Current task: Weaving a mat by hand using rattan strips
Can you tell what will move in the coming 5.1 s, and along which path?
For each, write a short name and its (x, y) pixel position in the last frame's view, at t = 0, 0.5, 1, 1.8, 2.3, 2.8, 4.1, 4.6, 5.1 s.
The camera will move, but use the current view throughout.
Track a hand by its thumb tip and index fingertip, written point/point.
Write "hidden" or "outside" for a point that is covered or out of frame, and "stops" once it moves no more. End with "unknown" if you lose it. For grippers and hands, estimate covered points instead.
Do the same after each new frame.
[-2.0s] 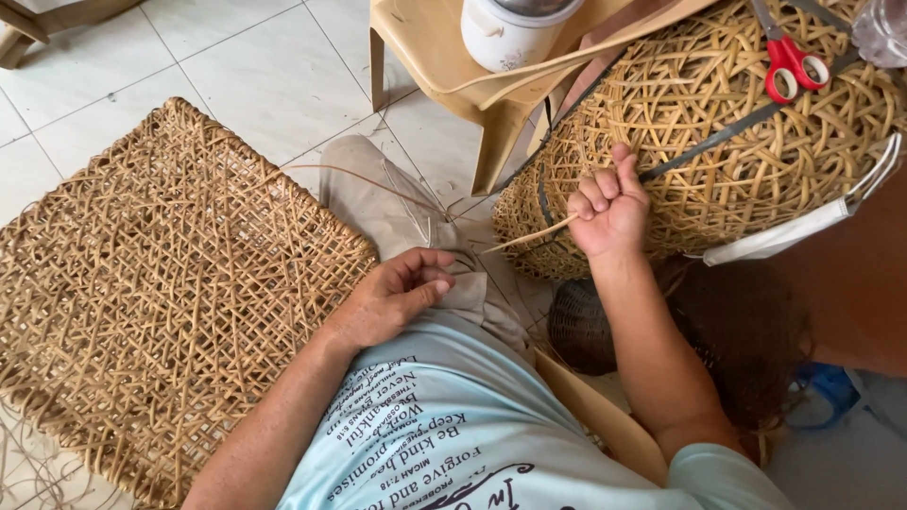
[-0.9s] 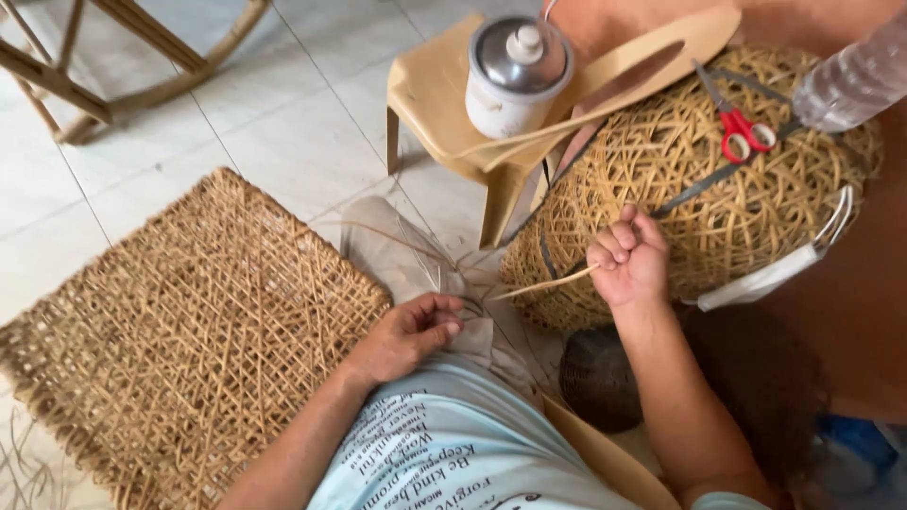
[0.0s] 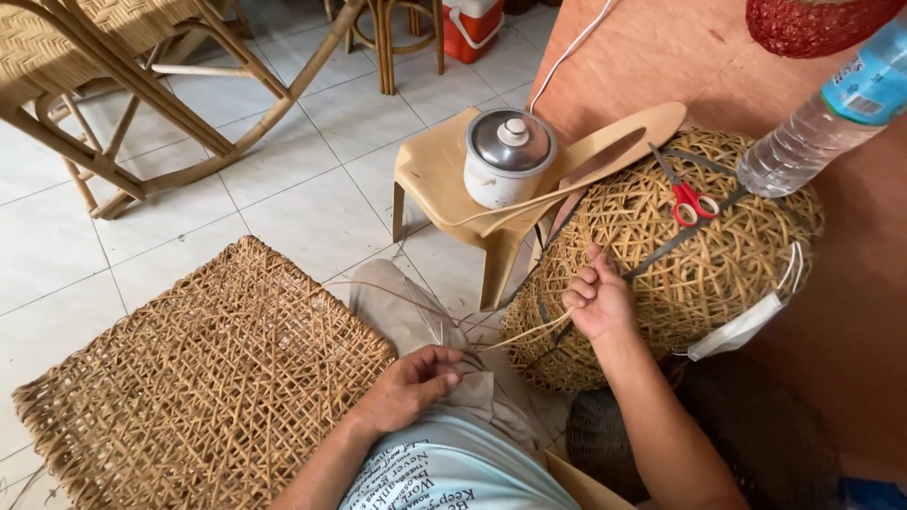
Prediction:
square woven rattan mat: (213, 385) (213, 385) (213, 385) (213, 385) (213, 385) (213, 385) (258, 371) (250, 375) (241, 378)
long thin rattan strip: (539, 327) (534, 323) (538, 327) (538, 314) (537, 287) (547, 328) (345, 296) (327, 293) (330, 294)
left hand: (454, 385)/(463, 362) (455, 376)/(461, 352) (460, 378)/(467, 353) (453, 373)/(460, 348) (453, 378)/(461, 353) (456, 391)/(462, 360) (279, 252)/(254, 259) unknown
right hand: (607, 252)/(595, 244) (602, 249)/(589, 240) (614, 256)/(601, 252) (615, 257)/(603, 247) (625, 232)/(608, 228) (611, 258)/(599, 258) (352, 296)/(353, 303) (349, 301)/(340, 302) (335, 311)/(328, 302)

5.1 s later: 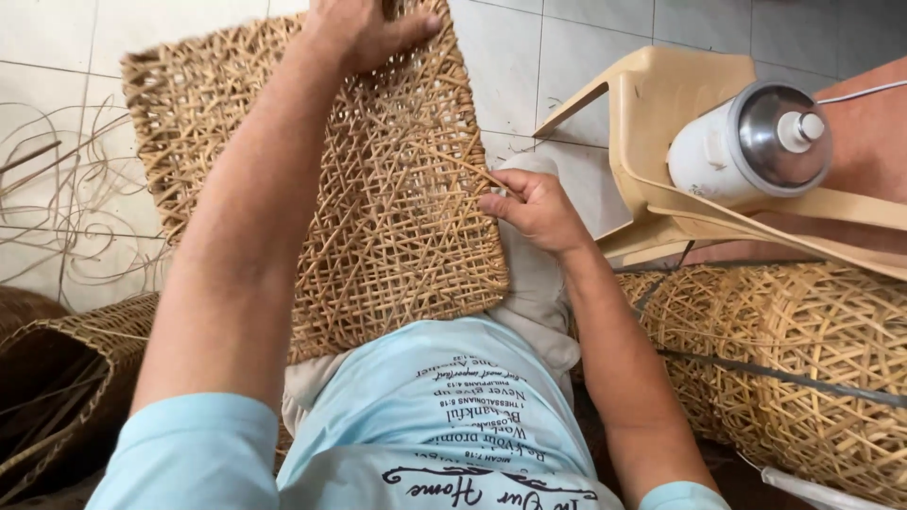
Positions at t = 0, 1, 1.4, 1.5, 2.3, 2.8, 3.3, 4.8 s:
long thin rattan strip: (485, 176) (495, 202) (516, 212) (531, 221) (559, 200) (454, 225) (471, 214) (433, 177)
left hand: (440, 23)/outside (453, 236)/(443, 177) (454, 232)/(444, 177) (455, 233)/(446, 180) (553, 336)/(570, 255) (476, 301)/(478, 302) (464, 293)/(465, 289) (457, 272)/(466, 263)
right hand: (479, 201)/(474, 179) (521, 214)/(505, 212) (557, 234)/(546, 240) (589, 250)/(578, 262) (621, 306)/(607, 313) (480, 307)/(476, 325) (481, 290)/(458, 285) (485, 294)/(481, 297)

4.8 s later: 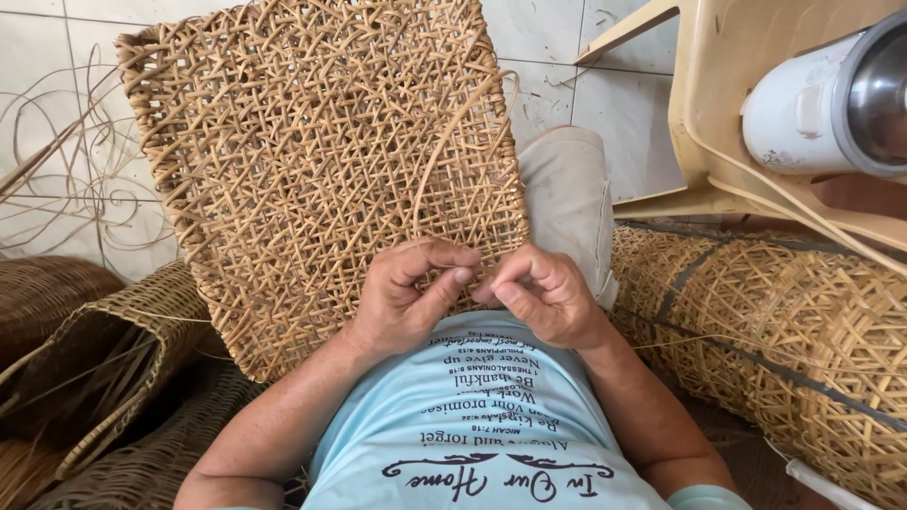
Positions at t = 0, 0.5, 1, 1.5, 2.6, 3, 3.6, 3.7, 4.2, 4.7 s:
long thin rattan strip: (437, 153) (433, 160) (431, 147) (419, 146) (337, 109) (333, 105) (352, 73) (356, 67) (338, 72) (339, 99)
left hand: (467, 271)/(478, 260) (460, 273)/(471, 262) (459, 269)/(463, 260) (457, 247)/(453, 243) (456, 138)/(447, 146) (458, 133)/(448, 140) (453, 145)/(445, 148) (449, 144)/(438, 150) (455, 131)/(443, 138) (465, 135)/(448, 149)
right hand: (501, 291)/(496, 293) (494, 291)/(490, 291) (489, 290)/(484, 298) (492, 264)/(481, 262) (490, 114)/(472, 105) (480, 133)/(473, 124) (471, 133)/(463, 128) (480, 129)/(465, 122) (497, 121)/(470, 110) (499, 121)/(471, 112)

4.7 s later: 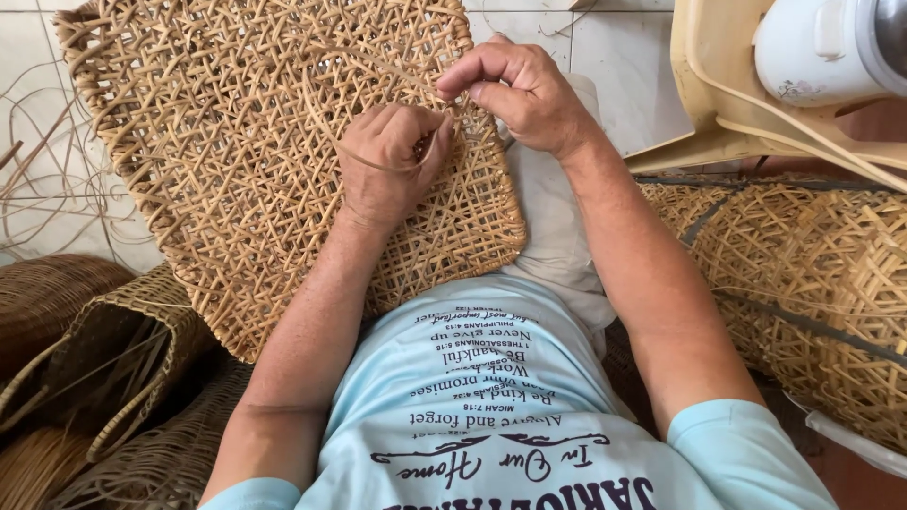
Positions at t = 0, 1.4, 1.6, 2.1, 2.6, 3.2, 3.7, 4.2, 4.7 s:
long thin rattan strip: (312, 85) (510, 197) (515, 218) (422, 85) (361, 47) (349, 59) (383, 79) (380, 69) (414, 116)
left hand: (444, 115)/(428, 130) (446, 140)/(425, 152) (448, 145)/(428, 156) (426, 118)/(420, 134) (436, 115)/(421, 131) (425, 128)/(409, 148) (445, 133)/(422, 150) (437, 130)/(416, 148) (436, 124)/(413, 148)
right hand: (477, 97)/(447, 90) (505, 124)/(498, 116) (517, 125)/(502, 118) (485, 93)/(484, 78) (453, 82)/(450, 71) (454, 85)/(451, 72) (455, 84)/(452, 70) (456, 81)/(455, 68) (463, 91)/(465, 81)

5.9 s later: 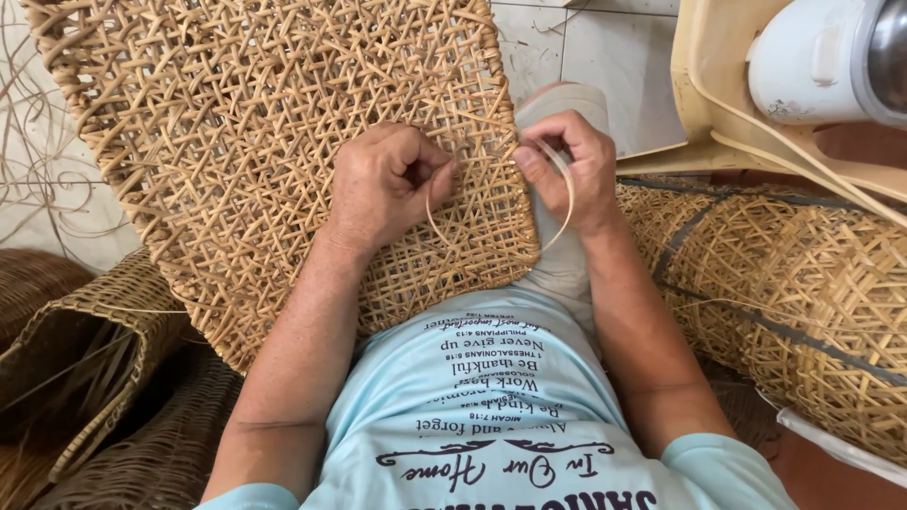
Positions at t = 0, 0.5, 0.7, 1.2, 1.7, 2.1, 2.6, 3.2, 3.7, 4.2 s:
long thin rattan strip: (546, 244) (469, 139) (452, 117) (404, 45) (389, 44) (416, 55) (419, 47) (448, 110) (408, 101) (371, 57)
left hand: (455, 164)/(436, 168) (457, 157)/(431, 166) (454, 149)/(430, 159) (446, 130)/(425, 149) (446, 118)/(426, 141) (459, 111)/(436, 128) (458, 100)/(433, 126) (474, 112)/(450, 133) (451, 84)/(434, 106) (445, 82)/(430, 96)
right hand: (514, 150)/(523, 141) (492, 96)/(522, 126) (485, 92)/(500, 110) (479, 77)/(531, 101) (476, 76)/(526, 95) (480, 77)/(529, 100) (483, 79)/(535, 101) (475, 86)/(509, 104) (484, 57)/(514, 70) (482, 76)/(493, 77)

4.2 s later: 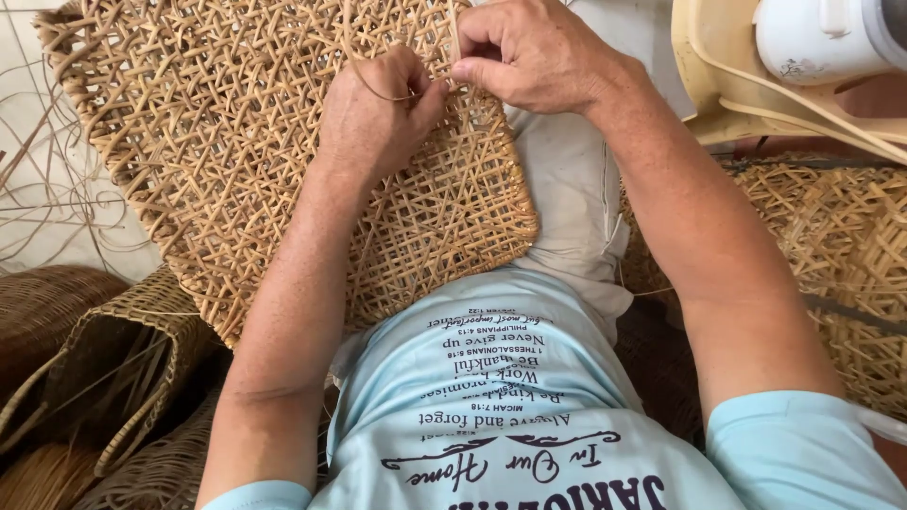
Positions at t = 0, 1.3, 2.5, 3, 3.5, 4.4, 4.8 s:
long thin rattan strip: (354, 64) (378, 52) (467, 58) (461, 259) (457, 281) (358, 141) (355, 124)
left hand: (431, 82)/(417, 97) (441, 82)/(429, 92) (446, 133)/(436, 139) (456, 251)/(449, 257) (445, 275)/(435, 280) (456, 288)/(445, 289) (449, 267)/(442, 264)
right hand: (464, 73)/(474, 72) (463, 69)/(472, 75) (490, 169)/(479, 157) (476, 285)/(462, 279) (480, 304)/(467, 303) (476, 303)/(467, 300) (483, 281)/(471, 270)

